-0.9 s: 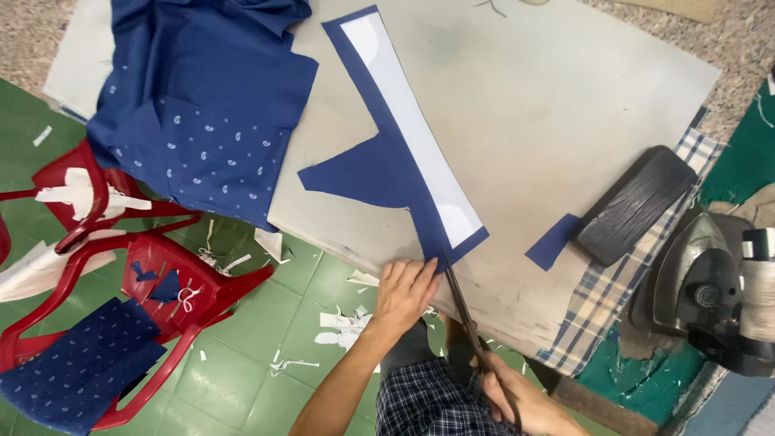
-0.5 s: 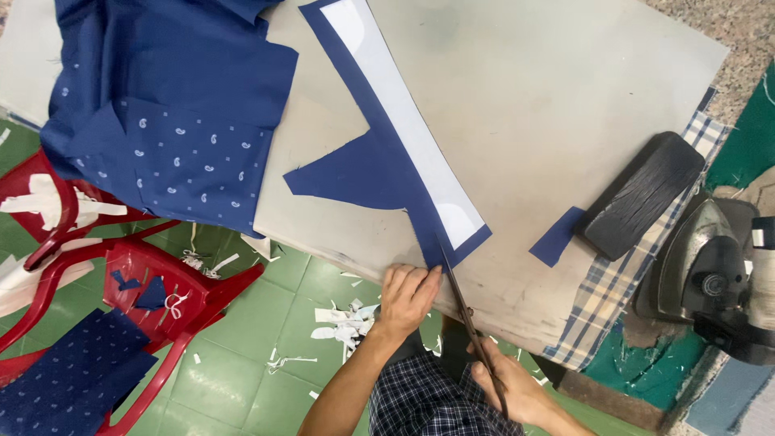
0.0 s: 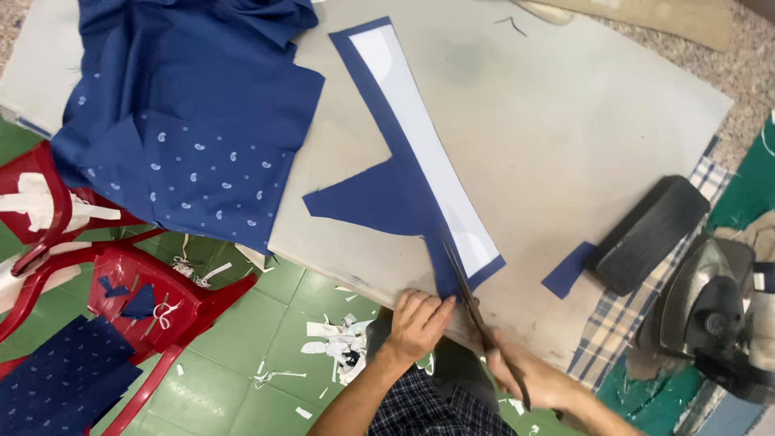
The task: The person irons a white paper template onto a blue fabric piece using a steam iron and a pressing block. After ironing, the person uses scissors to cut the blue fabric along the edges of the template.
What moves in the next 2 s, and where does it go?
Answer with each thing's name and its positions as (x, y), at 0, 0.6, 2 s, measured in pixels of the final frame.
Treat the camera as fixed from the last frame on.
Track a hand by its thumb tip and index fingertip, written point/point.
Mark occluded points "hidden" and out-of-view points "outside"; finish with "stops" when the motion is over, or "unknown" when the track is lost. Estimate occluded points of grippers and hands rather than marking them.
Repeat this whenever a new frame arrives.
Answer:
large dark tailor's scissors: (481, 327) (441, 219) (396, 88)
blue fabric piece with white template: (423, 160) (411, 142) (416, 157)
blue fabric offcut: hidden (370, 197) (347, 192)
left hand: (452, 302)/(452, 299) (447, 298)/(445, 300) (278, 194)/(270, 178)
right hand: (483, 352)/(481, 364) (457, 249)/(449, 266) (404, 121)/(425, 149)

